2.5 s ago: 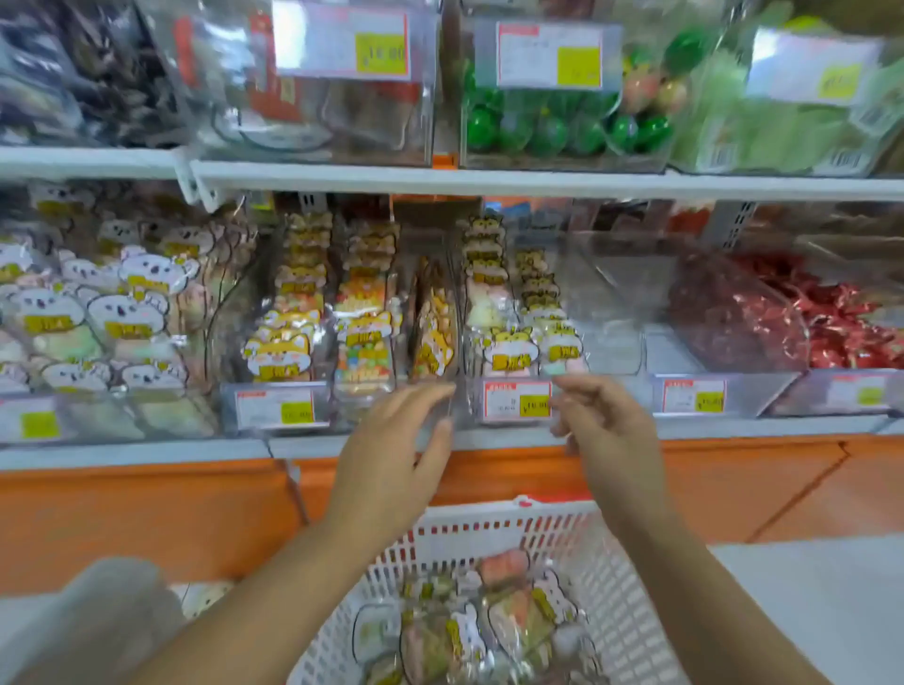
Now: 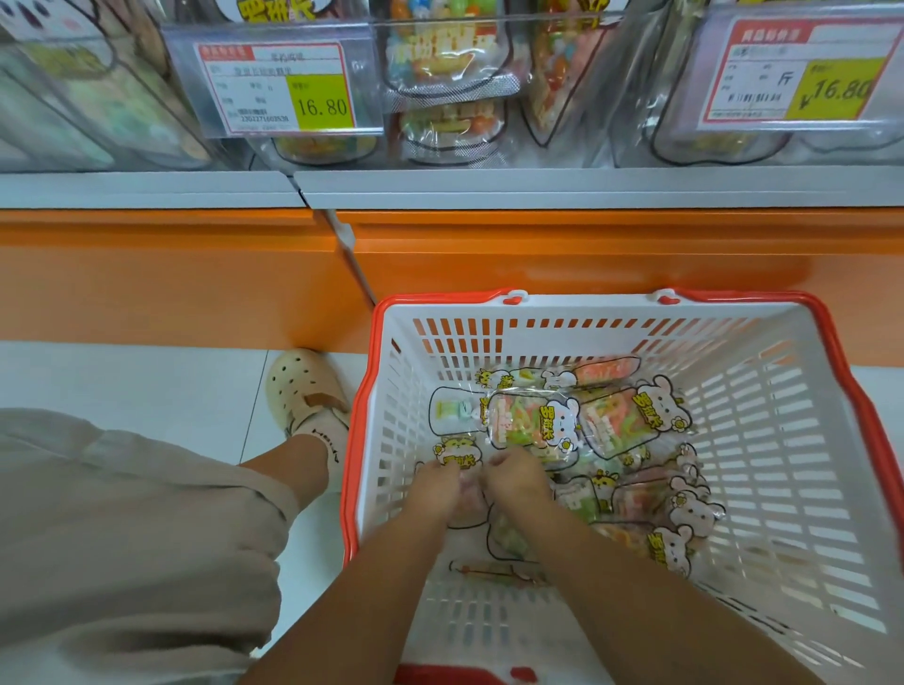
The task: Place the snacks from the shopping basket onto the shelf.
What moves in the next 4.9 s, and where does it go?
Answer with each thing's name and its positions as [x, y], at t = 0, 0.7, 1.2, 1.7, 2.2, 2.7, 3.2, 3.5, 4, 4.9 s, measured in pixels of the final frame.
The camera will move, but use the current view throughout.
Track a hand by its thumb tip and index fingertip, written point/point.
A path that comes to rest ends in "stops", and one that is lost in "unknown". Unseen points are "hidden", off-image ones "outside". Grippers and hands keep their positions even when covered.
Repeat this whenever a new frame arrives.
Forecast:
giraffe marshmallow packet: [463, 480] [467, 397] [451, 373] [479, 399] [461, 411] [447, 382] [441, 382] [441, 384] [442, 383] [502, 417]
giraffe marshmallow packet: hidden [425, 516] [429, 516] [567, 454] [509, 434] [484, 419] [485, 414] [485, 414] [486, 417] [539, 432]
giraffe marshmallow packet: hidden hidden hidden hidden hidden hidden [565, 499] [554, 489] [570, 439] [576, 478]
orange candy packet: [497, 571] [497, 571] [497, 571] [497, 571] [497, 571] [492, 571] [502, 544] [483, 566] stops
left hand: [451, 469]/[456, 471] [478, 391]/[453, 366] [456, 362]/[447, 339] [485, 380]/[466, 358] [504, 420]/[489, 398] [484, 407]/[449, 370] [483, 401]/[459, 378] [483, 402]/[459, 380] [485, 396]/[456, 364] [544, 424]/[535, 403]
right hand: [485, 474]/[484, 475] [472, 497]/[468, 482] [427, 533]/[423, 516] [568, 450]/[580, 457] [606, 459]/[548, 393] [475, 576]/[478, 562] [504, 526]/[529, 554] [538, 502]/[524, 485] [569, 452]/[585, 423] [551, 458]/[564, 410]

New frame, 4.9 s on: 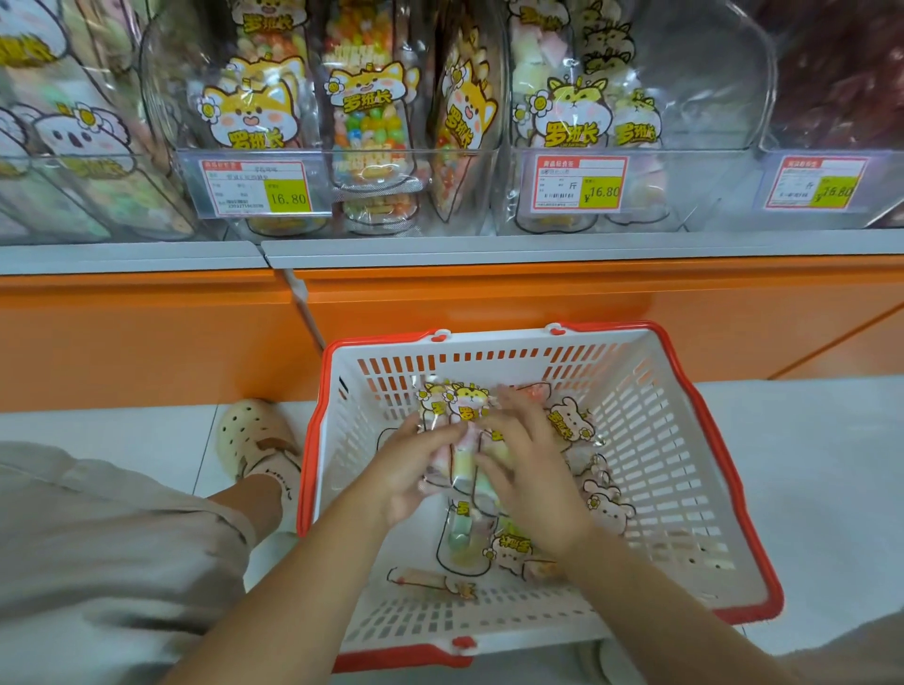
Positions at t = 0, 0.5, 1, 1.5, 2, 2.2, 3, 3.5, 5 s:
giraffe marshmallow packet: [436, 431] [454, 427] [456, 393] [529, 256] [711, 0] outside [622, 17] outside hidden
giraffe marshmallow packet: [468, 441] [488, 443] [495, 395] [583, 282] outside outside [629, 20] [626, 18] hidden
giraffe marshmallow packet: [493, 466] [518, 483] [538, 438] [614, 317] [733, 20] outside [631, 38] [633, 46] hidden
giraffe marshmallow packet: hidden hidden hidden [419, 482] hidden hidden hidden hidden [410, 452]
left hand: [469, 432]/[463, 418] [490, 435]/[473, 413] [512, 412]/[452, 353] [572, 246]/[565, 239] [602, 11]/outside [587, 0]/outside [566, 48]/outside outside [404, 499]/[386, 483]
right hand: [477, 458]/[482, 416] [499, 433]/[526, 408] [535, 407]/[521, 398] [608, 281]/[584, 238] outside outside [602, 40]/outside [626, 41]/outside [430, 465]/[416, 424]

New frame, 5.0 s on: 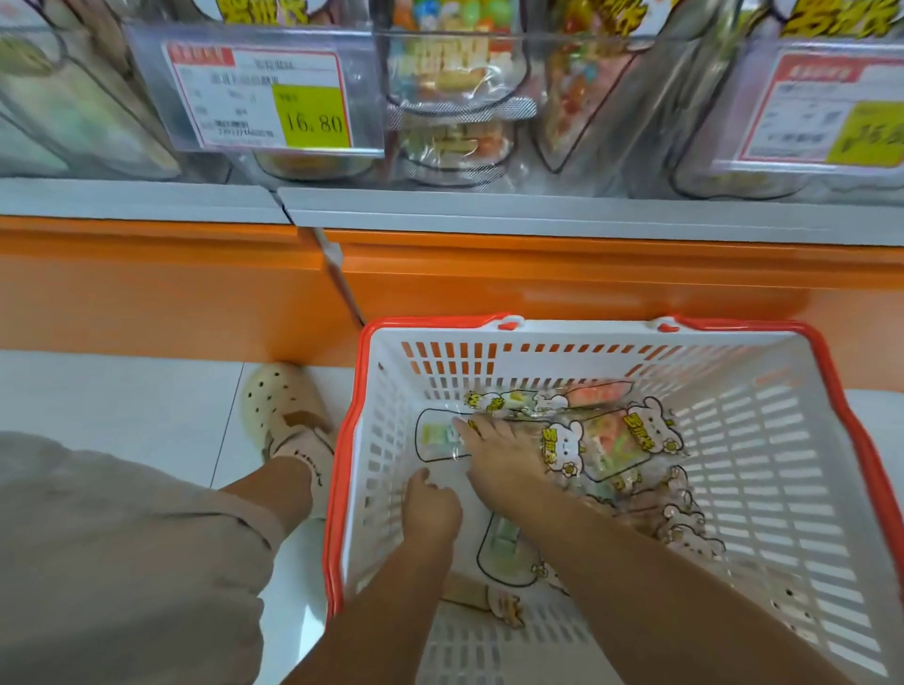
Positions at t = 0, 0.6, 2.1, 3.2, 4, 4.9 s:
giraffe marshmallow packet: [452, 435] [474, 474] [480, 451] [426, 433] [433, 433] [503, 424]
giraffe marshmallow packet: hidden hidden [536, 450] [463, 447] [470, 443] [534, 428]
giraffe marshmallow packet: [508, 548] [508, 548] [508, 548] [506, 551] [554, 473] [596, 438]
left hand: [444, 496]/[425, 471] [438, 432]/[462, 455] [472, 472]/[482, 443] [464, 456]/[447, 438] [479, 458]/[442, 422] [575, 454]/[511, 403]
right hand: [476, 459]/[463, 410] [501, 484]/[481, 469] [562, 446]/[565, 466] [507, 546]/[494, 512] [565, 468]/[568, 445] [618, 461]/[631, 444]

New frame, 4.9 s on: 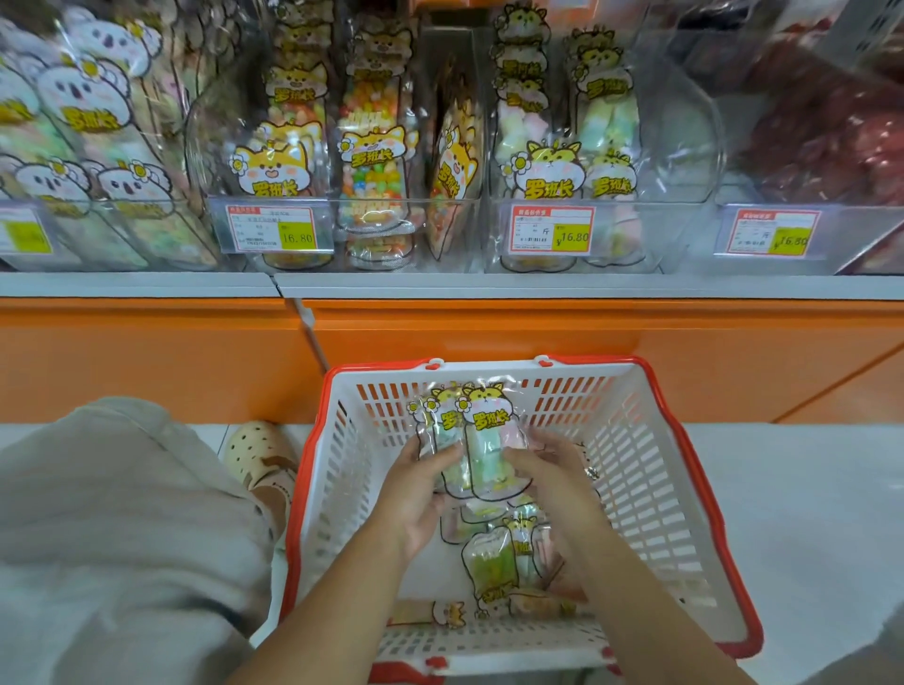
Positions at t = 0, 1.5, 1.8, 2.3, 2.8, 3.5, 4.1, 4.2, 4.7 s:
giraffe marshmallow packet: [429, 438] [629, 111] [624, 124] [603, 139] [619, 123] hidden hidden hidden hidden
giraffe marshmallow packet: [453, 441] [639, 114] [630, 127] [612, 165] [630, 153] hidden hidden hidden hidden
giraffe marshmallow packet: [494, 441] [644, 120] [634, 135] [630, 207] stops
giraffe marshmallow packet: hidden hidden hidden hidden hidden [502, 474] [470, 465] [463, 458] [401, 495]
left hand: [471, 444]/[436, 423] [552, 141]/[557, 83] [597, 124]/[583, 52] [618, 146]/[584, 89] [621, 98]/[616, 21] [447, 468]/[460, 467] [434, 469]/[441, 474] [440, 454]/[444, 476] [404, 494]/[394, 494]
right hand: [501, 447]/[516, 440] [613, 77]/[654, 49] [611, 108]/[643, 83] [627, 176]/[640, 87] [667, 130]/[678, 64] [512, 480]/[500, 478] [485, 476]/[487, 477] [487, 473]/[488, 480] [470, 501]/[466, 466]

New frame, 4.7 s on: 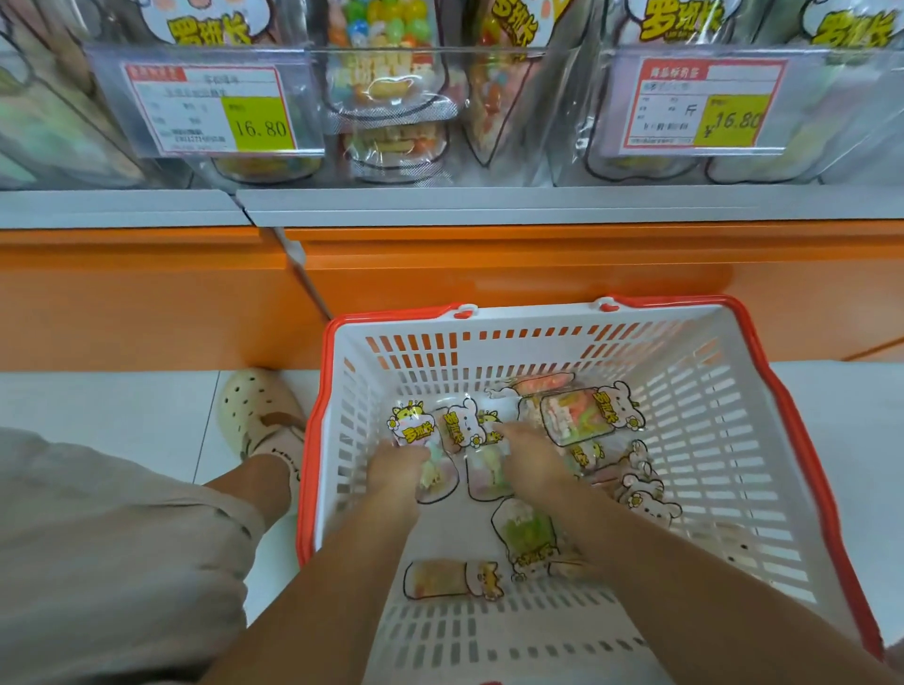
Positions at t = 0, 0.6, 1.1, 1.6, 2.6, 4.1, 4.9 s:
giraffe marshmallow packet: [425, 452] [427, 450] [432, 434] [448, 424] [418, 441] [451, 448] [424, 435]
giraffe marshmallow packet: [489, 460] [485, 465] [505, 419] [477, 451] [444, 459] [468, 468] [448, 453]
giraffe marshmallow packet: hidden hidden hidden hidden [507, 460] [487, 470] [463, 453]
giraffe marshmallow packet: hidden hidden hidden hidden hidden [551, 513] [553, 446]
left hand: [430, 453]/[416, 450] [427, 455]/[425, 443] [435, 435]/[436, 423] [476, 426]/[460, 416] [448, 435]/[434, 429] [492, 451]/[461, 433] [462, 439]/[437, 436]
right hand: [505, 459]/[497, 418] [487, 452]/[509, 418] [518, 409]/[534, 398] [504, 404]/[505, 408] [509, 467]/[553, 445] [525, 398]/[517, 408] [556, 433]/[575, 434]

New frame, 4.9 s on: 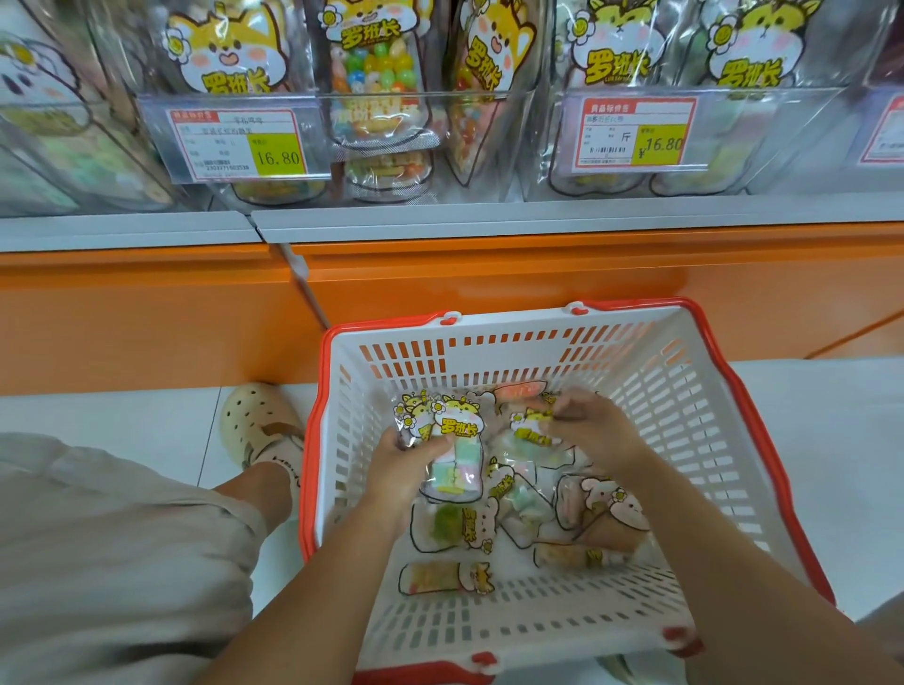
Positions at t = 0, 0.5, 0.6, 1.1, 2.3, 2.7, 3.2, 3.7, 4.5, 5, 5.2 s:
giraffe marshmallow packet: [418, 435] [452, 415] [461, 414] [494, 363] outside outside outside outside outside outside outside
giraffe marshmallow packet: [441, 445] [482, 431] [490, 431] [537, 386] outside outside outside outside outside stops
giraffe marshmallow packet: [455, 451] [506, 436] [516, 435] [566, 399] outside outside outside outside outside stops
giraffe marshmallow packet: [537, 438] [531, 445] [539, 446] [595, 414] outside outside outside outside outside stops
left hand: [454, 437]/[430, 436] [507, 413]/[461, 395] [518, 411]/[466, 388] [573, 346]/[487, 312] outside outside outside outside outside outside outside
right hand: [540, 427]/[557, 426] [531, 390]/[548, 391] [536, 385]/[555, 385] [576, 391]/[576, 366] outside outside outside outside outside outside outside

